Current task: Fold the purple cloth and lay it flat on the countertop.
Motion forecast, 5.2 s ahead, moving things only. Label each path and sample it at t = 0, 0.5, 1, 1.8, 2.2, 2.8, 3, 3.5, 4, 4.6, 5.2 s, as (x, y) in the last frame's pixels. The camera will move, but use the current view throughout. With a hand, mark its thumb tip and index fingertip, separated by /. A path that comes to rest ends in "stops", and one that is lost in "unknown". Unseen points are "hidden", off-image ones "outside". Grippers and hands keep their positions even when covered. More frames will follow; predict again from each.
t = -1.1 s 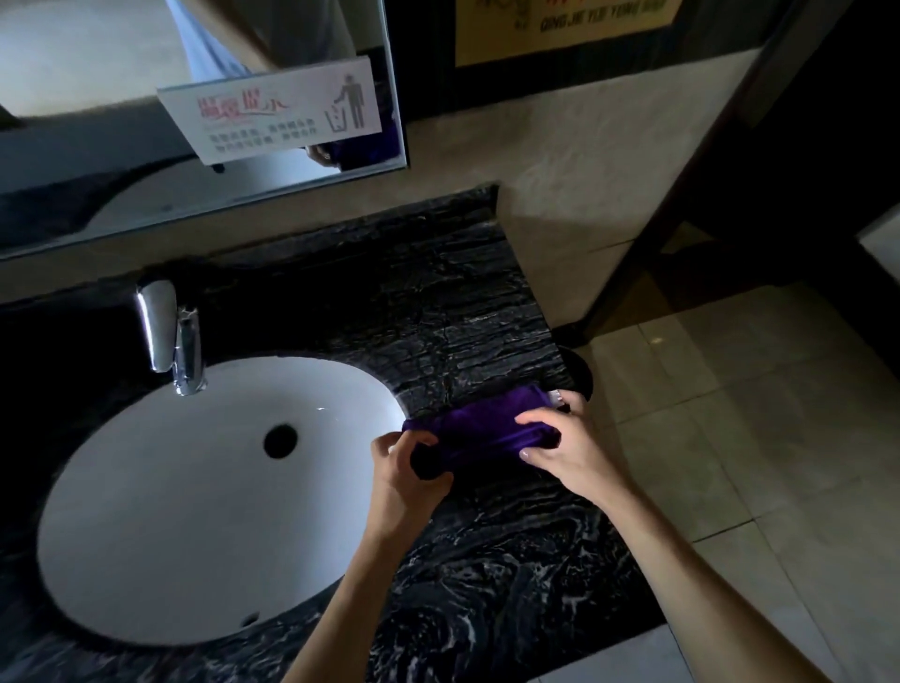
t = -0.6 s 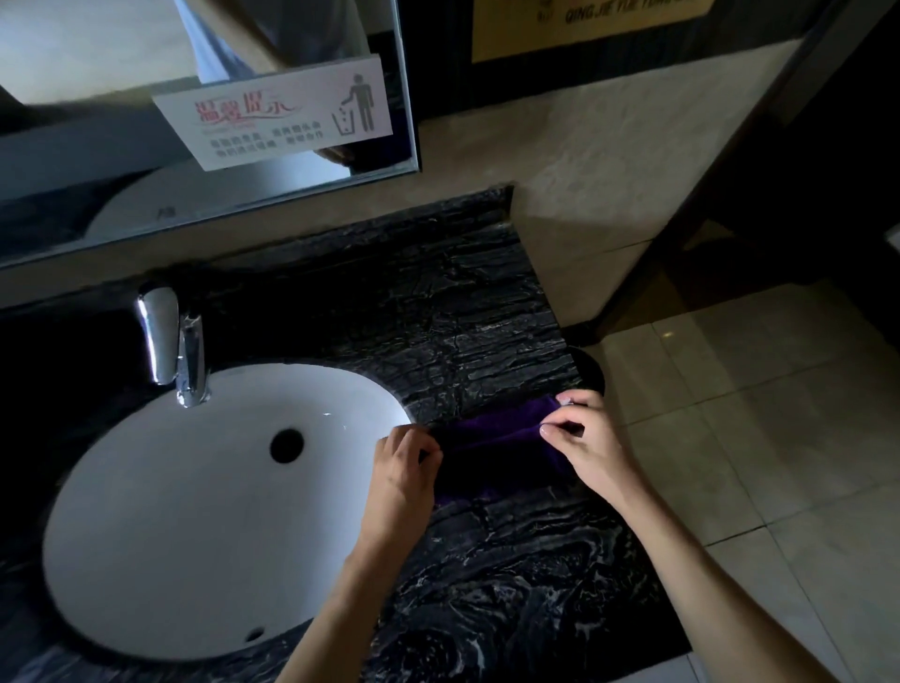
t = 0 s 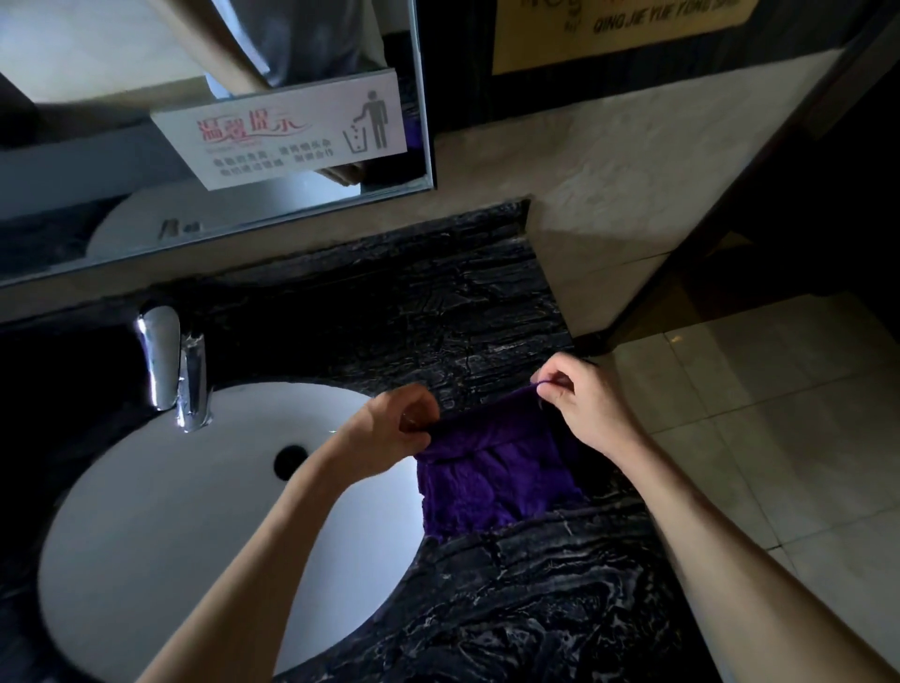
purple cloth: (495, 468) (495, 468) (496, 432) (468, 361) (469, 355) (480, 378) (487, 399) (497, 450) (495, 455) stops
left hand: (418, 440)/(431, 422) (416, 434)/(441, 421) (425, 403)/(415, 400) (390, 329)/(386, 320) (430, 404)/(417, 406) (434, 435)/(427, 439) (439, 465)/(429, 460) (455, 599)/(449, 595) (460, 609)/(451, 609) (460, 615)/(449, 610) (494, 530)/(465, 473)
right hand: (540, 390)/(542, 389) (536, 401)/(538, 404) (539, 349)/(538, 354) (509, 284)/(510, 282) (527, 383)/(545, 375) (567, 424)/(568, 416) (577, 454)/(587, 450) (609, 553)/(610, 538) (584, 551)/(601, 551) (611, 565)/(618, 568) (532, 506)/(541, 452)

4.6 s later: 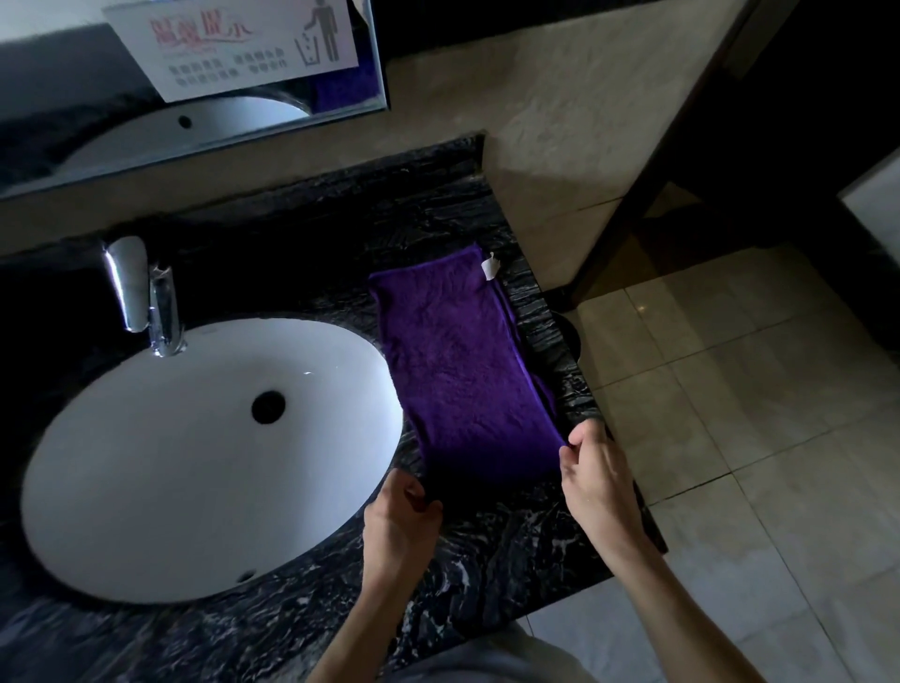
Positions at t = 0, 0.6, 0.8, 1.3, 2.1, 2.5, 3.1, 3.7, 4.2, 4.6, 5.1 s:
purple cloth: (461, 370) (461, 368) (461, 368) (461, 368) (461, 346) (448, 311) (473, 352) (470, 357) (466, 347) (455, 324) (408, 232)
left hand: (434, 507)/(424, 500) (462, 434)/(434, 387) (457, 395)/(436, 359) (417, 309)/(392, 283) (377, 263)/(369, 252) (354, 218)/(351, 209) (416, 391)/(420, 388) (453, 359)/(447, 329) (452, 352)/(425, 322) (447, 346)/(425, 314) (401, 249)/(383, 224)
right hand: (567, 454)/(572, 452) (496, 411)/(503, 365) (489, 384)/(498, 341) (467, 304)/(477, 269) (468, 237)/(465, 221) (463, 200)/(464, 188) (556, 360)/(555, 354) (485, 350)/(480, 313) (477, 347)/(483, 305) (464, 338)/(463, 300) (418, 249)/(418, 220)

